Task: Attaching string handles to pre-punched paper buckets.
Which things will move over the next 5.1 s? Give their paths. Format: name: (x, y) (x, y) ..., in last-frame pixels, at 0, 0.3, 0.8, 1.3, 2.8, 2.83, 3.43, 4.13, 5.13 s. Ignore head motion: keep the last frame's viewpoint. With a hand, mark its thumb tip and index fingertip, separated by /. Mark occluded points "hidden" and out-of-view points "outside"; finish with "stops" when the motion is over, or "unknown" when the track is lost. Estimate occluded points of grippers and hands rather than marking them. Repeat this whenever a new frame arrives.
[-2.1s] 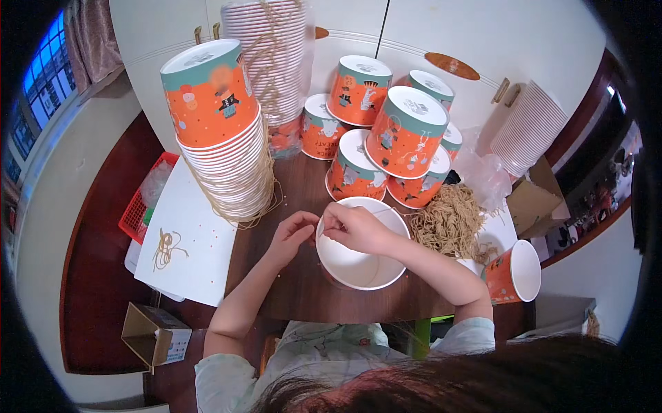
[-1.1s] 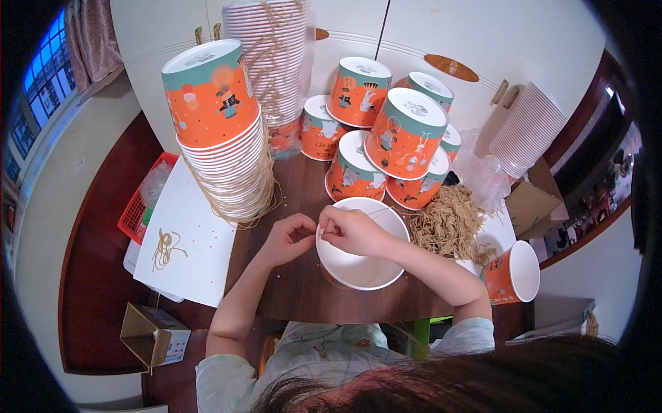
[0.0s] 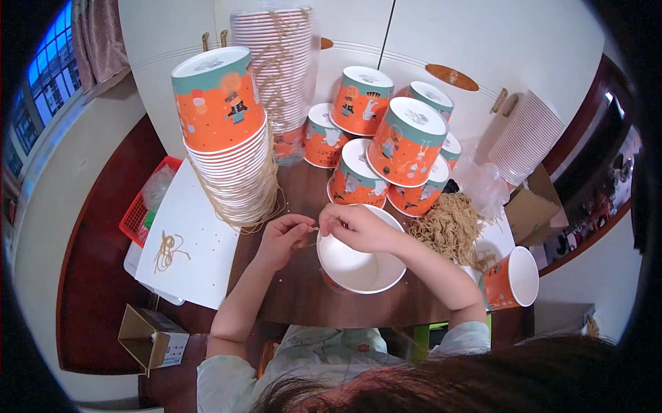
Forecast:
orange and teal paper bucket: (361, 254) (361, 254) (364, 253) (360, 249) (388, 246) stops
piece of tan twine: (314, 231) (310, 235) (327, 215) (343, 212) (356, 233) stops
left hand: (304, 226)/(310, 222) (308, 229)/(314, 225) (316, 200)/(319, 195) (337, 226)/(340, 225) (351, 238)/(347, 234) (352, 238)/(347, 234) (345, 239)/(339, 233) (345, 236)/(351, 230) (348, 235)/(351, 238)
right hand: (330, 229)/(327, 227) (324, 232)/(319, 232) (343, 216)/(338, 206) (358, 205)/(352, 210) (354, 270)/(359, 259) (355, 264)/(360, 253) (360, 240)/(365, 239) (359, 240)/(363, 237) (362, 243)/(365, 233)

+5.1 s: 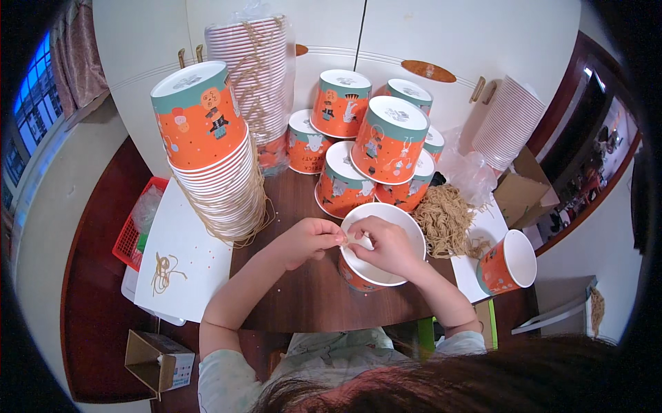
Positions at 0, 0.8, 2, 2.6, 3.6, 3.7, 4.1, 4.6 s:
piece of tan twine: (346, 241) (344, 240) (353, 242) (352, 243) (350, 247) (349, 251) (332, 284) (325, 296)
left hand: (341, 238)/(344, 241) (342, 234)/(349, 235) (339, 241)/(339, 233) (344, 241)/(343, 241) (344, 241)/(341, 238) (344, 243)/(341, 242) (333, 271)/(339, 261) (312, 301)/(315, 295)
right hand: (355, 245)/(358, 235) (353, 245)/(350, 238) (355, 237)/(353, 235) (354, 241)/(354, 239) (357, 247)/(357, 245) (357, 252)/(356, 250) (331, 311)/(336, 300) (315, 328)/(310, 326)

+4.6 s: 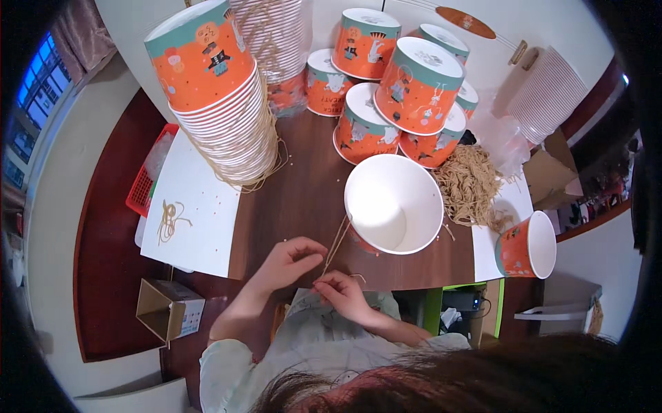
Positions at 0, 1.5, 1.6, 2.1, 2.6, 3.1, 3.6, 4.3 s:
orange and teal paper bucket: (393, 205) (386, 211) (385, 210) (383, 210) (386, 207) (401, 184) stops
piece of tan twine: (334, 251) (327, 280) (328, 279) (338, 276) (415, 282) (369, 245) (370, 211) (376, 219)
left hand: (318, 256)/(323, 250) (342, 242)/(345, 241) (343, 242)/(346, 242) (332, 186)/(328, 174) (390, 165)/(390, 155) (356, 198)/(345, 192) (347, 215)/(347, 204) (362, 233)/(358, 227)
right hand: (319, 284)/(315, 283) (318, 332)/(311, 327) (322, 330)/(312, 325) (362, 321)/(358, 313) (494, 305)/(492, 307) (407, 205)/(391, 193) (414, 179)/(399, 173) (426, 181)/(413, 171)

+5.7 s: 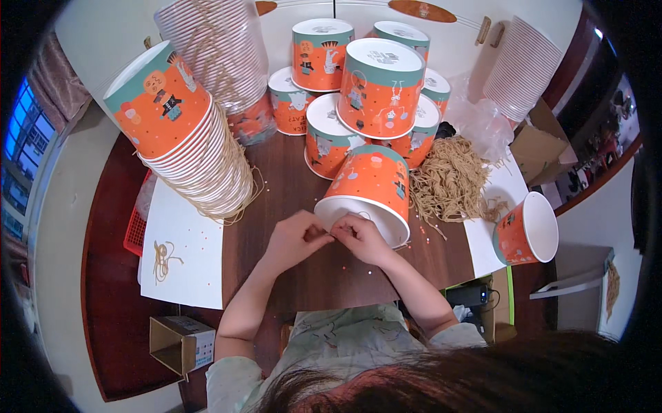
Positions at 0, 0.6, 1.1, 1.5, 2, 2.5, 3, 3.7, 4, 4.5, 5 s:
orange and teal paper bucket: (367, 195) (382, 203) (381, 202) (382, 203) (381, 202) (377, 193) (376, 189) (380, 183) stops
piece of tan twine: (350, 217) (399, 238) (400, 238) (401, 239) (401, 239) (396, 218) (391, 209) (323, 183) (335, 180) (346, 175) (343, 175)
left hand: (325, 236)/(316, 227) (341, 232)/(342, 228) (340, 233)/(342, 226) (341, 233)/(341, 229) (327, 225)/(334, 218) (329, 225)/(333, 224) (324, 219)/(329, 221) (297, 162)/(298, 170) (329, 168)/(331, 168) (343, 186)/(340, 186) (332, 179)/(329, 175)
right hand: (334, 235)/(333, 233) (344, 217)/(347, 214) (343, 221)/(345, 217) (343, 222)/(345, 218) (342, 224)/(344, 219) (342, 224)/(344, 220) (344, 239)/(341, 217) (352, 201)/(359, 193) (363, 184)/(361, 175) (359, 181)/(355, 173) (361, 191)/(359, 187)

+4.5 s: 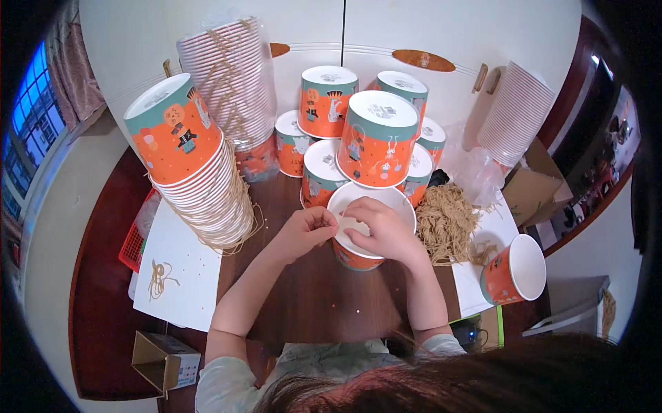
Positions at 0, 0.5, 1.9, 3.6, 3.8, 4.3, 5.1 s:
piece of tan twine: (340, 220) (338, 220) (335, 230) stops
left hand: (337, 230)/(335, 229) (328, 223)/(325, 219) (335, 243)/(328, 242) (331, 230)/(334, 234) (330, 232)/(335, 233) (331, 233)/(337, 233) (323, 223)/(325, 220)
right hand: (352, 226)/(349, 218) (353, 235)/(352, 231) (344, 225)/(349, 213) (342, 232)/(346, 224) (341, 235)/(344, 228) stops

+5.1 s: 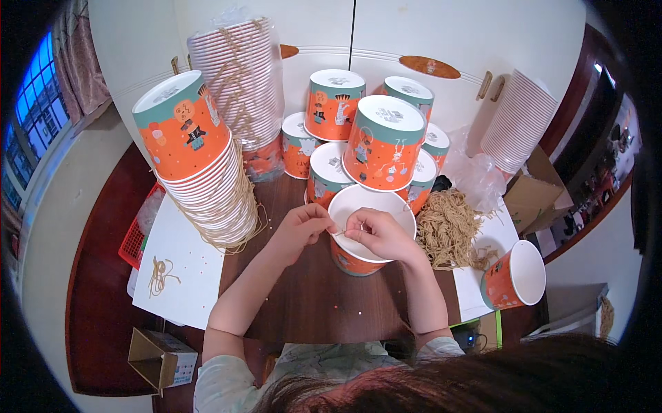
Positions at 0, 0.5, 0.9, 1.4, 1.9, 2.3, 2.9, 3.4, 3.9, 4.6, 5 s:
orange and teal paper bucket: (370, 229) (368, 231) (368, 231) (367, 231) (367, 231) (368, 230) (367, 233) (366, 235) (358, 233) stops
piece of tan twine: (339, 232) (341, 232) (343, 228) (341, 231) (344, 234) (344, 230) (330, 250) (326, 257) (321, 256) stops
left hand: (329, 224)/(330, 221) (336, 233)/(336, 232) (337, 230)/(336, 230) (335, 227)/(336, 228) (340, 236)/(337, 228) (336, 235)/(332, 230) (318, 248)/(321, 240) (318, 268)/(322, 268) (316, 268)/(316, 268) stops
right hand: (348, 235)/(351, 232) (347, 230)/(348, 230) (346, 228)/(347, 227) (349, 232)/(350, 231) (347, 230)/(347, 230) (350, 226)/(351, 209) (341, 284)/(335, 269) (315, 308)/(316, 291) (315, 313)/(319, 300) (316, 317)/(320, 301) (317, 309)/(310, 303)

